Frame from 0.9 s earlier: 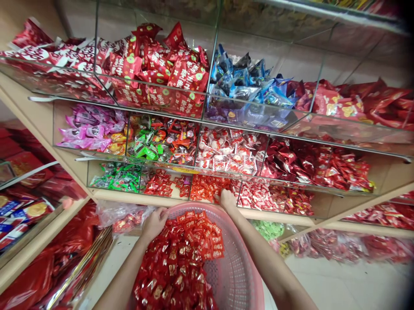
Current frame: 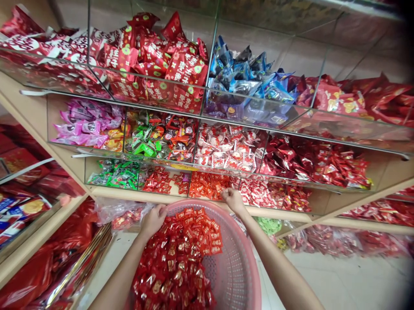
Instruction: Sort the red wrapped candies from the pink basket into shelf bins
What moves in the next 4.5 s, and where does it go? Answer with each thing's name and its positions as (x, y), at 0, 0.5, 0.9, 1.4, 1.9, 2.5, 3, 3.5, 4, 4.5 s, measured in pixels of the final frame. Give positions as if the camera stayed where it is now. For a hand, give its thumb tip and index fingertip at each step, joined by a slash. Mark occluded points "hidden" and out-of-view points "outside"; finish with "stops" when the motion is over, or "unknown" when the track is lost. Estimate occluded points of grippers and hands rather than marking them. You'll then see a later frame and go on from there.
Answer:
handful of red wrapped candies: (224, 195) (208, 228) (208, 230) (209, 231) hidden hidden hidden hidden hidden hidden
handful of red wrapped candies: hidden hidden hidden hidden hidden (211, 187) (211, 198) (212, 217) (209, 224) (206, 222)
right hand: (221, 192)/(222, 197) (210, 233)/(210, 234) (210, 234)/(209, 235) (206, 228)/(207, 231) (204, 213)/(208, 218) (210, 190)/(211, 185) (207, 198)/(207, 195) (210, 218)/(209, 213) (207, 227)/(209, 226) (205, 225)/(206, 225)

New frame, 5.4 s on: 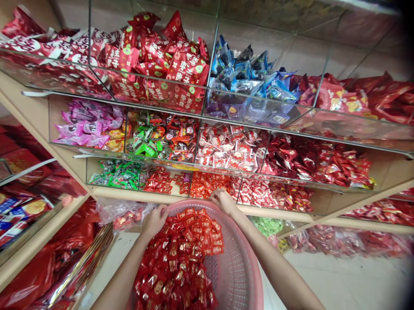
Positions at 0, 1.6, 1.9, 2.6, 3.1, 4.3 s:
handful of red wrapped candies: hidden hidden hidden hidden (215, 191) (204, 209)
right hand: (211, 198)/(211, 200) (203, 229)/(203, 233) (201, 228)/(201, 233) (205, 188)/(208, 185) (212, 191)/(214, 188) (203, 213)/(203, 209)

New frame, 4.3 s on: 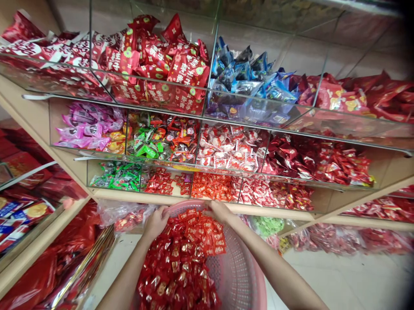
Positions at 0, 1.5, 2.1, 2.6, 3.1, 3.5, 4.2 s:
handful of red wrapped candies: (206, 209) (205, 224) (202, 222) (202, 222) hidden hidden hidden
right hand: (205, 213)/(205, 210) (205, 229)/(205, 226) (202, 228)/(202, 223) (202, 225)/(202, 221) unknown

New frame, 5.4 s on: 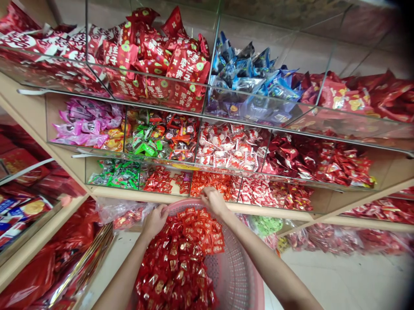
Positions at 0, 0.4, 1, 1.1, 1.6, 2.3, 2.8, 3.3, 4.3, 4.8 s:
right hand: (203, 196)/(202, 195) (216, 193)/(211, 189) (215, 195)/(211, 191) (215, 195)/(211, 192) (211, 194)/(212, 191) (203, 210)/(200, 204) (211, 191)/(213, 191) unknown

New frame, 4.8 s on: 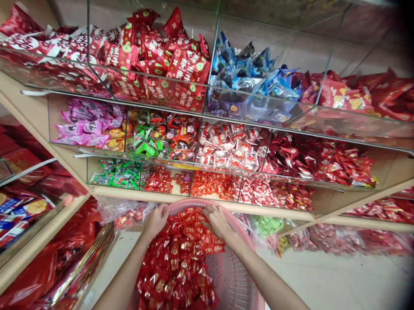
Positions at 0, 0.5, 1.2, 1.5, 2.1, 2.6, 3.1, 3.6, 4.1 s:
right hand: (203, 221)/(203, 216) (202, 211)/(203, 207) (219, 191)/(222, 183) (220, 192)/(221, 184) (213, 199)/(212, 195) (198, 211)/(196, 209) unknown

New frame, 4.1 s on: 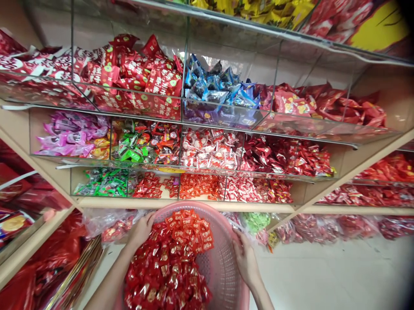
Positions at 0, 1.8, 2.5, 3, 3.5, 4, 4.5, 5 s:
left hand: (154, 215)/(156, 214) (161, 209)/(161, 211) stops

